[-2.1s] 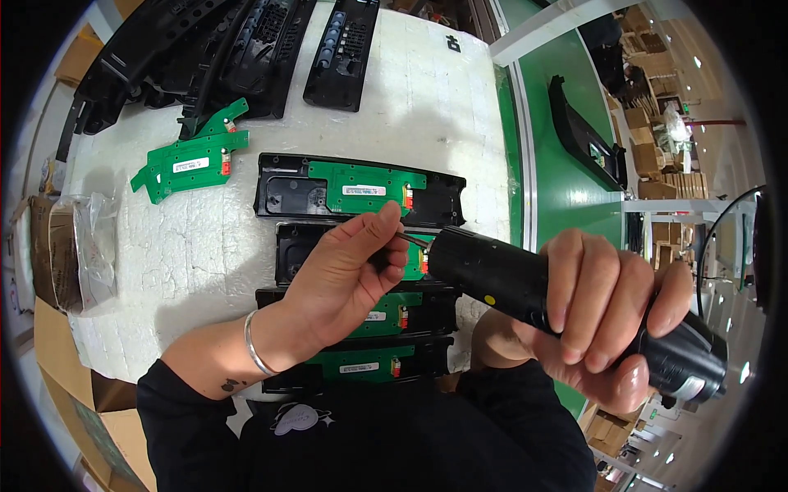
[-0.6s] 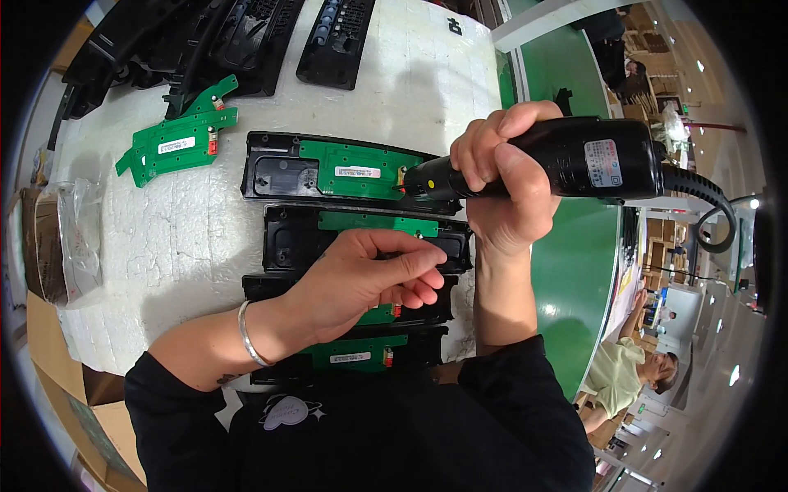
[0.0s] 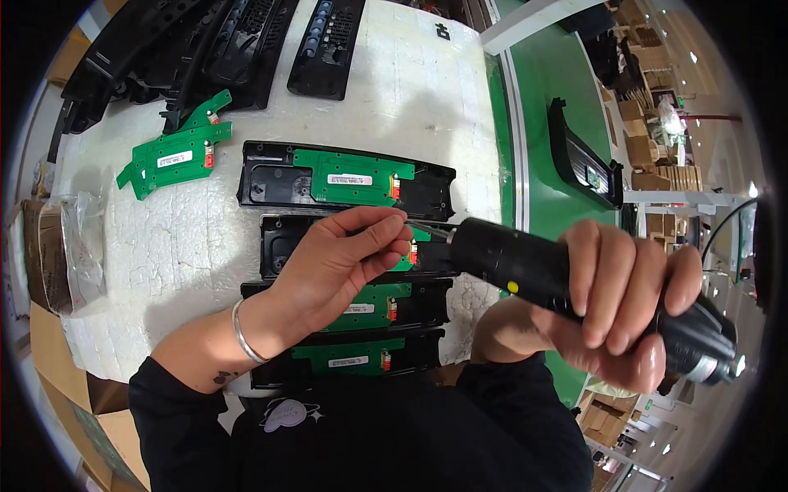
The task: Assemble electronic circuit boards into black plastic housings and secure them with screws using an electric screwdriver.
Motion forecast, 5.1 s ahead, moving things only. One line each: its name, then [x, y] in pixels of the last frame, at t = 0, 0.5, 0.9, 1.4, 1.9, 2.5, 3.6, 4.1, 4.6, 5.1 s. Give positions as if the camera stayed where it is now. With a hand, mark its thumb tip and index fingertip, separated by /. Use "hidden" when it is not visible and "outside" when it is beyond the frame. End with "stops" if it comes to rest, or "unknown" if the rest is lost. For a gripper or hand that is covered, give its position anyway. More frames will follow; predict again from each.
black electric screwdriver: [581, 285] [572, 289] [545, 138] [525, 116] [587, 320] [512, 162] [548, 323] [498, 256] [431, 115] [460, 189]
handful of small black screws: hidden [386, 259] [396, 280] [384, 278] [369, 275] [350, 287] [315, 276] [349, 301] hidden hidden
left hand: [389, 218]/[402, 218] [388, 210]/[420, 230] [412, 251]/[435, 256] [403, 237]/[417, 235] [374, 233]/[396, 231] [356, 248]/[386, 252] [310, 233]/[330, 227] [337, 248]/[380, 251] [349, 278]/[369, 269] [300, 235]/[321, 227]
right hand: [641, 350]/[679, 294] [613, 354]/[646, 297] [525, 115]/[529, 97] [498, 100]/[502, 98] [628, 393]/[675, 337] [466, 150]/[478, 106] [613, 394]/[676, 303] [485, 247]/[495, 133] [378, 118]/[379, 79] [478, 193]/[479, 104]

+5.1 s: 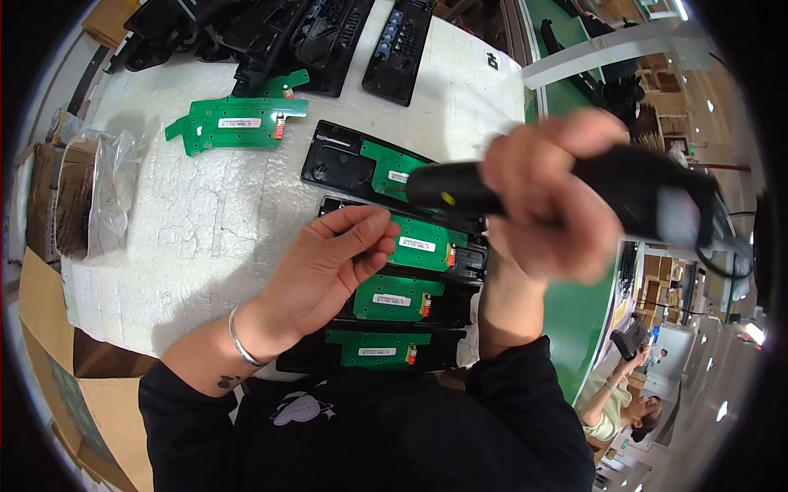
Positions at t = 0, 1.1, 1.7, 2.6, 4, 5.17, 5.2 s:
black electric screwdriver: [560, 193] [531, 121] [517, 108] [537, 114] [581, 284] [470, 57] [470, 56]
handful of small black screws: hidden [380, 278] [380, 276] [380, 271] [356, 251] hidden hidden
left hand: [372, 218]/[389, 215] [391, 242]/[414, 251] [375, 222]/[392, 219] [387, 232]/[420, 245] [358, 205]/[373, 213] [393, 233]/[409, 239] [392, 231]/[409, 236]
right hand: [570, 198]/[581, 145] [507, 102]/[510, 82] [500, 90]/[497, 75] [518, 89]/[521, 74] [617, 354]/[664, 297] [424, 51]/[426, 42] [424, 51]/[425, 43]

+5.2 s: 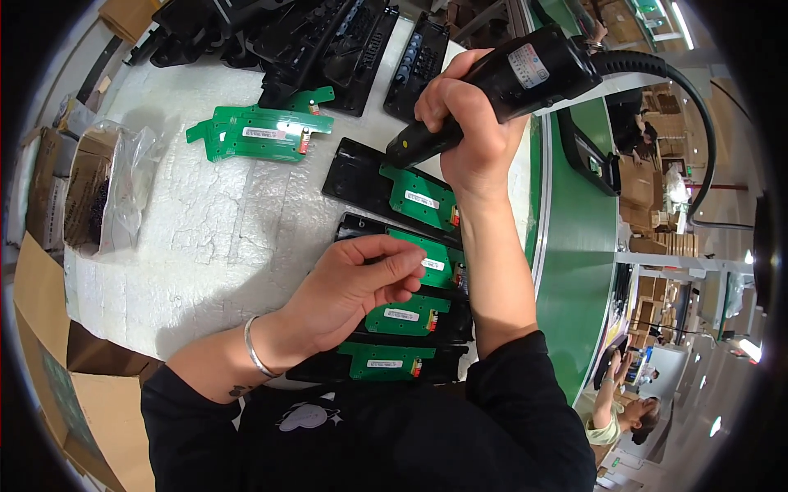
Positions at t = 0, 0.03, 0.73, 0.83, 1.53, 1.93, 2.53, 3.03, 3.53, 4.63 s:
black electric screwdriver: [490, 93] [489, 93] [588, 342] [587, 349] [555, 254] [546, 246] [576, 370] [555, 237] [547, 220] [547, 289]
handful of small black screws: hidden hidden [397, 294] [404, 300] hidden hidden [409, 322] [409, 347] hidden [397, 352]
left hand: [408, 252]/[422, 257] [407, 250]/[422, 255] [406, 252]/[421, 259] [414, 257]/[431, 271] [427, 334]/[438, 334] [413, 302]/[424, 298] [409, 284]/[431, 295] [417, 316]/[439, 323] [422, 322]/[434, 316] [405, 325]/[426, 332]
right hand: [450, 86]/[451, 77] [449, 86]/[450, 77] [621, 399]/[661, 351] [615, 404]/[654, 354] [528, 239]/[541, 210] [506, 238]/[514, 213] [595, 424]/[628, 387] [533, 223]/[544, 197] [507, 212]/[519, 193] [514, 280]/[531, 244]

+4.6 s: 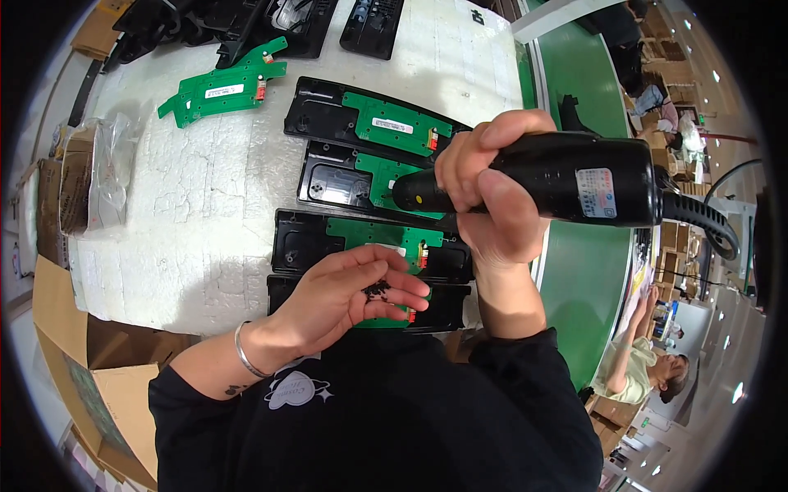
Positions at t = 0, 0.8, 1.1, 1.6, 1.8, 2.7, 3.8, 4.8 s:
black electric screwdriver: [529, 182] [578, 274] [574, 295] [569, 296] [553, 216] [478, 87] [554, 209] [596, 314]
handful of small black screws: [377, 290] hidden hidden [361, 267] [375, 264] hidden [400, 294] hidden
left hand: [382, 257]/[409, 265] [365, 233]/[381, 229] [363, 228]/[382, 219] [358, 229]/[386, 230] [375, 223]/[412, 227] [355, 233]/[375, 222] [411, 260]/[435, 267] [402, 232]/[422, 237]
right hand: [483, 174]/[497, 128] [607, 353]/[650, 272] [614, 385]/[660, 319] [623, 385]/[663, 316] [549, 216]/[573, 141] [419, 92]/[422, 57] [539, 204]/[546, 156] [631, 383]/[665, 338]

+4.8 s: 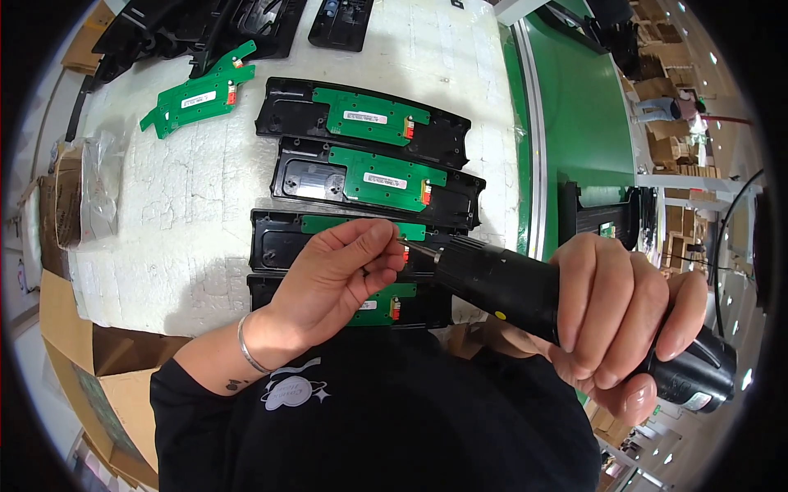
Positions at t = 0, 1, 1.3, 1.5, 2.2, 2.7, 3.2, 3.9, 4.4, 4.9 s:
black electric screwdriver: [581, 314] [545, 149] [544, 142] [586, 222] [565, 158] [533, 110] [604, 257] [560, 200] [546, 196] [594, 327]
handful of small black screws: hidden hidden hidden hidden [390, 268] hidden hidden [403, 297] [399, 292] [395, 286]
left hand: [374, 226]/[396, 230] [399, 255]/[414, 251] [388, 235]/[402, 228] [380, 224]/[397, 222] [389, 224]/[428, 240] [404, 260]/[419, 260] [388, 233]/[406, 229] [411, 263]/[443, 266] [410, 266]/[426, 261] [401, 242]/[419, 245]
right hand: [622, 397]/[666, 344] [504, 135]/[519, 103] [493, 129]/[503, 102] [615, 241]/[634, 195] [542, 144]/[555, 100] [500, 97]/[501, 79] [642, 307]/[675, 252] [537, 189]/[545, 144] [488, 187]/[510, 158] [624, 409]/[663, 362]

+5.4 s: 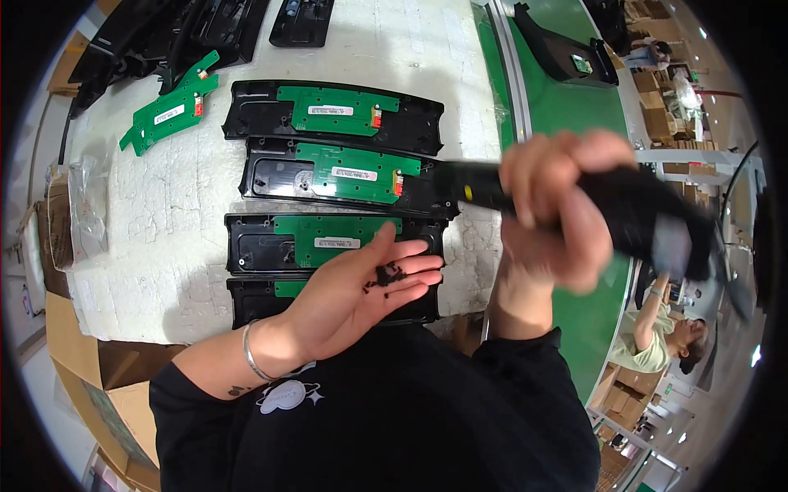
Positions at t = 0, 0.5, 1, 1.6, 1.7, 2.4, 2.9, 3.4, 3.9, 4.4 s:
black electric screwdriver: [573, 204] [553, 136] [572, 169] [545, 383] [541, 388] [521, 406] [489, 275] [469, 255] [484, 323] [502, 378]
handful of small black screws: [387, 276] hidden hidden hidden hidden hidden [363, 331] [359, 326] [356, 320] [352, 314]
left hand: [383, 227]/[426, 242] [389, 266]/[419, 265] [383, 271]/[393, 284] [361, 282]/[376, 274] [360, 284]/[375, 276] [351, 294]/[374, 295] [363, 303]/[397, 305] [354, 297]/[374, 310] [351, 280]/[369, 275] [353, 276]/[386, 274]
right hand: [571, 201]/[593, 157] [516, 120]/[525, 95] [567, 162]/[576, 120] [555, 475]/[614, 438] [551, 479]/[608, 444] outside/[586, 459] [471, 272]/[478, 204] [440, 252]/[446, 196] [494, 352]/[530, 289] [518, 466]/[590, 417]

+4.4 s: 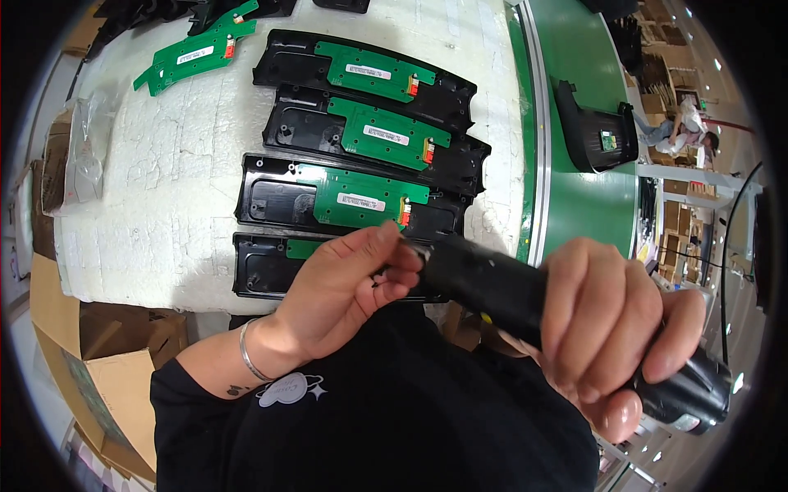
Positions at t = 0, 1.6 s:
black electric screwdriver: [573, 322] [580, 343]
left hand: [385, 234]/[418, 236] [375, 237]/[396, 239]
right hand: [595, 416]/[658, 353] [601, 463]/[669, 412]

